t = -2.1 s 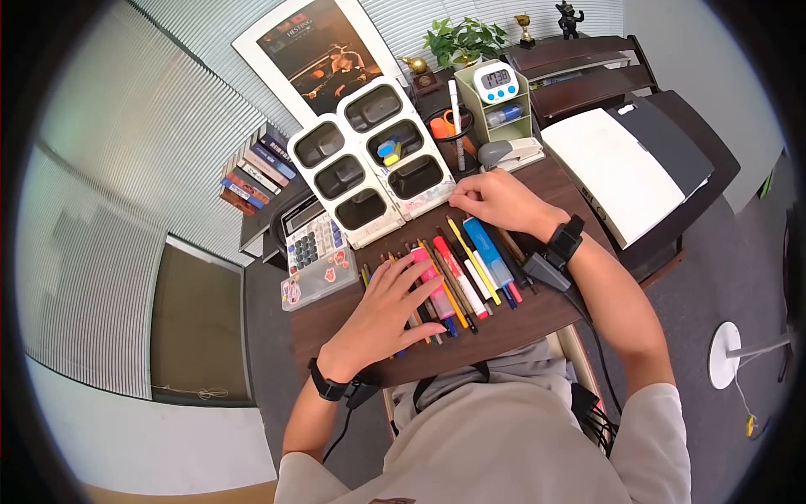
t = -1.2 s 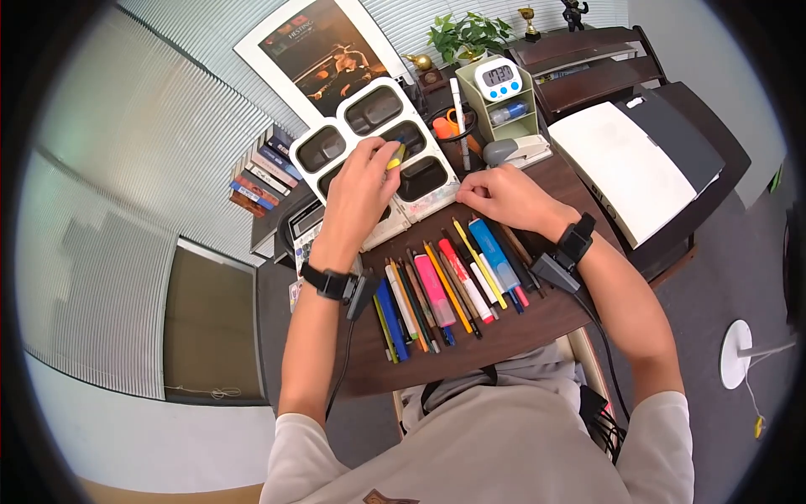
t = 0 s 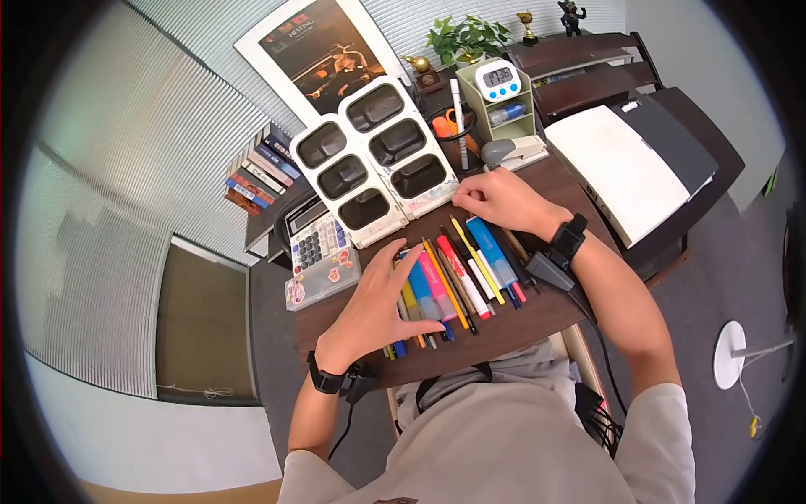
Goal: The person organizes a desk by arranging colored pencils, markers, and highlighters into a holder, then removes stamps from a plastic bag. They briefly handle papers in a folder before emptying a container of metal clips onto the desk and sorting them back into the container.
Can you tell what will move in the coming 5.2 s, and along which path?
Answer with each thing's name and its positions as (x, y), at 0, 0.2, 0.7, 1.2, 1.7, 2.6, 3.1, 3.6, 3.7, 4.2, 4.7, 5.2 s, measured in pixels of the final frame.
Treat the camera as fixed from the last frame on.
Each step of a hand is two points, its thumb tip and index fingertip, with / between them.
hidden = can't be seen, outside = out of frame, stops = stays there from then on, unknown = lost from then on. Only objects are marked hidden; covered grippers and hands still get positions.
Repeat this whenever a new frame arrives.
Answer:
blue highlighter: (422, 290) (420, 294) (447, 264) (462, 274) (477, 284) (470, 265) stops
left hand: (437, 329)/(420, 248) (437, 335)/(430, 255) (469, 304)/(470, 226) (495, 299)/(488, 233) (489, 316)/(491, 249) (425, 366)/(408, 301) (420, 368)/(404, 309) (407, 363)/(386, 296) (390, 332)/(371, 274) (336, 244)/(332, 269) (339, 246)/(333, 271) (363, 250)/(352, 273)
right hand: (460, 199)/(463, 201) (460, 196)/(464, 198) (465, 190)/(469, 192) (465, 189)/(467, 192) (462, 190)/(468, 191) (458, 227)/(454, 215) unknown

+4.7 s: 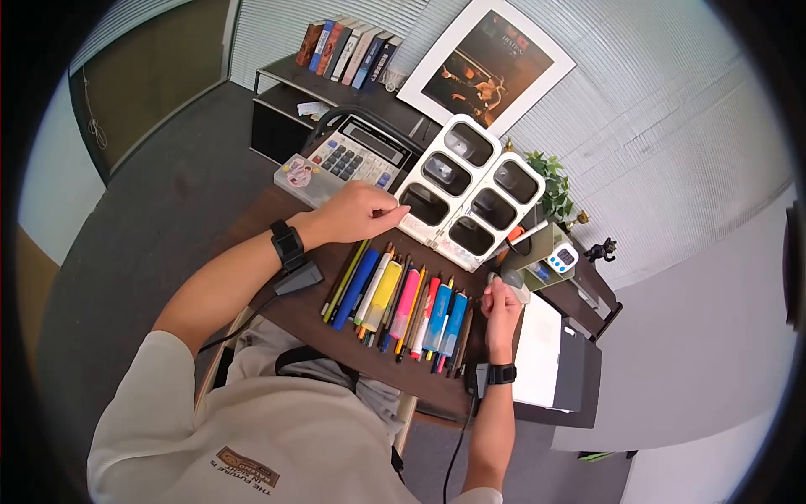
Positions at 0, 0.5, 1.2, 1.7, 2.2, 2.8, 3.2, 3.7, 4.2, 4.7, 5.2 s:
blue highlighter: (453, 324) (453, 324) (453, 324) (453, 324) (453, 324) (453, 324) (452, 326) (446, 289) (436, 250) (490, 230) (489, 218)
left hand: (404, 212)/(371, 216) (403, 231)/(371, 231) (409, 231)/(377, 233) (407, 235)/(376, 235) (407, 239)/(376, 239) (406, 238)/(374, 237) (407, 240)/(375, 239) (413, 263)/(440, 238) (410, 251)/(412, 233) (411, 239)/(423, 219) (410, 238)/(422, 223)
right hand: (497, 278)/(486, 295) (497, 279)/(483, 294) (493, 277)/(478, 293) (493, 278)/(479, 293) (492, 278)/(478, 293) (488, 286)/(476, 297) (444, 362)/(457, 334) (444, 328)/(453, 299) (461, 261)/(443, 240) (507, 255)/(500, 236) (500, 244)/(501, 224)

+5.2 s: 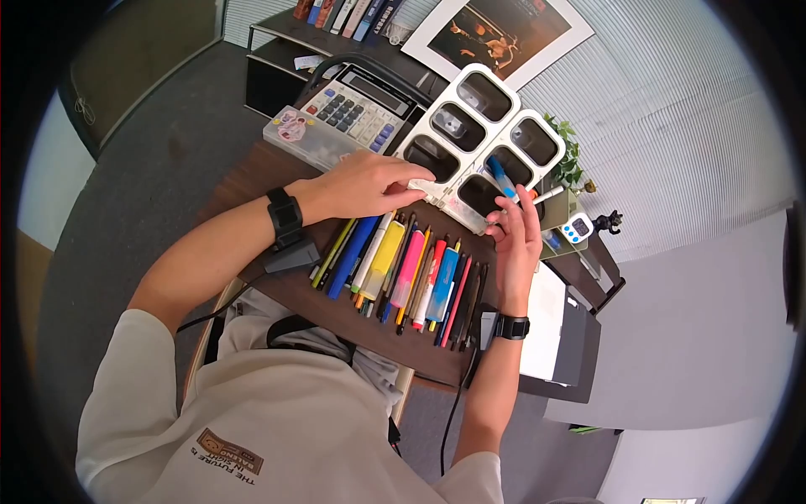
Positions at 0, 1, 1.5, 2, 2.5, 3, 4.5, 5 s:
blue highlighter: (442, 285) (442, 285) (447, 281) (462, 211) (451, 201) (500, 193) (511, 185) (511, 185)
pink highlighter: (407, 268) (407, 268) (407, 268) (407, 268) (407, 268) (407, 268) (407, 268) (414, 253)
left hand: (416, 197)/(429, 180) (417, 203)/(426, 188) (417, 205)/(424, 192) (419, 219)/(432, 197) (422, 213)/(423, 192) (417, 204)/(435, 178) (412, 193)/(426, 179) (411, 194)/(424, 183)
right hand: (515, 208)/(515, 187) (438, 325)/(446, 287) (440, 317)/(444, 287) (499, 219)/(487, 206) (496, 215)/(488, 194) (533, 234)/(527, 210) (427, 267)/(426, 254) (414, 293)/(426, 274)

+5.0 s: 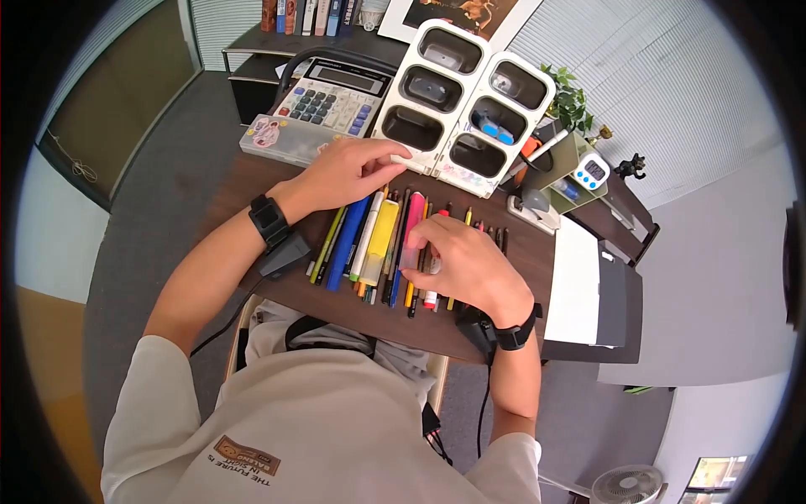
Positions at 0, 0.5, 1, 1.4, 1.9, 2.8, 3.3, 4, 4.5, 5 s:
pink highlighter: (412, 229) (416, 215) (441, 173) (531, 146) (517, 133) (515, 131) (513, 126) (509, 125) stops
left hand: (395, 169)/(407, 154) (397, 194)/(417, 176) (399, 169)/(411, 149) (397, 167)/(411, 146) (398, 169)/(411, 149) (398, 168)/(409, 151) (397, 168)/(405, 154) (397, 168)/(402, 158) stops
right hand: (416, 272)/(424, 249) (413, 252)/(418, 217) (466, 191)/(448, 171) (551, 170)/(540, 147) (539, 146)/(527, 128) (520, 151)/(526, 133) (521, 139)/(522, 122) (518, 138)/(518, 119) (416, 239)/(420, 220) (376, 277)/(383, 248)

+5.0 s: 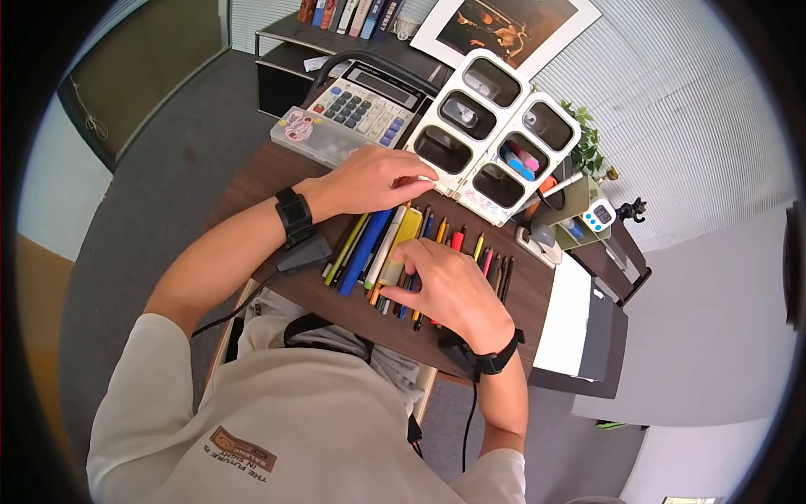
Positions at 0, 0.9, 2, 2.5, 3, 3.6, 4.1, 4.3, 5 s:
yellow highlighter: (402, 244) (427, 219) (528, 156) (508, 154) (508, 154) (529, 150) (521, 155) stops
left hand: (427, 188)/(428, 182) (423, 200)/(450, 190) (426, 186)/(441, 170) (425, 190)/(435, 176) (426, 191)/(431, 178) (426, 193)/(428, 183) stops
right hand: (392, 288)/(404, 262) (430, 256)/(444, 230) (531, 168)/(540, 149) (516, 163)/(524, 146) (505, 160)/(508, 140) (525, 150)/(536, 145) (536, 149)/(543, 149) (543, 157)/(545, 156) (534, 193)/(541, 186)

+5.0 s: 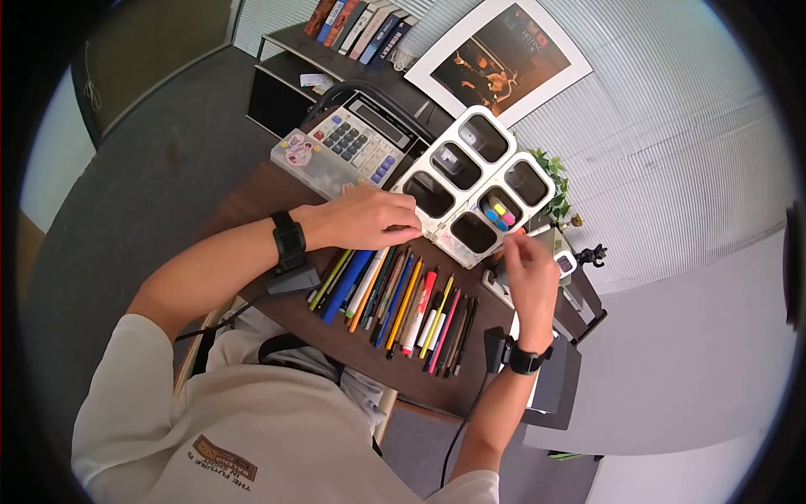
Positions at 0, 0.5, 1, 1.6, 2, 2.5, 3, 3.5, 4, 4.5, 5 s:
red and white marker: (419, 312) (419, 315) (418, 310) (435, 252) (444, 201) (465, 182) (477, 190) stops
thick dark blue marker: (346, 285) (346, 285) (346, 285) (346, 285) (346, 285) (346, 285) (346, 285) (346, 285) (375, 273) (434, 265) (455, 218)
left hand: (412, 235)/(410, 229) (412, 236)/(406, 230) (412, 237)/(412, 231) (414, 281)/(439, 280) (414, 220)/(438, 215) (435, 182)/(455, 170) (415, 197)/(435, 188) (324, 343)/(396, 269) (356, 332)/(433, 264) (398, 310)/(468, 281) (438, 251)/(467, 250)
right hand: (507, 244)/(514, 238) (402, 363)/(428, 280) (401, 358)/(426, 272) (413, 296)/(461, 215) (455, 268)/(472, 232) (463, 263)/(462, 244) (460, 261)/(458, 246) (458, 260)/(454, 248) (453, 264)/(449, 249) (459, 271)/(439, 287) (470, 264)/(442, 266)

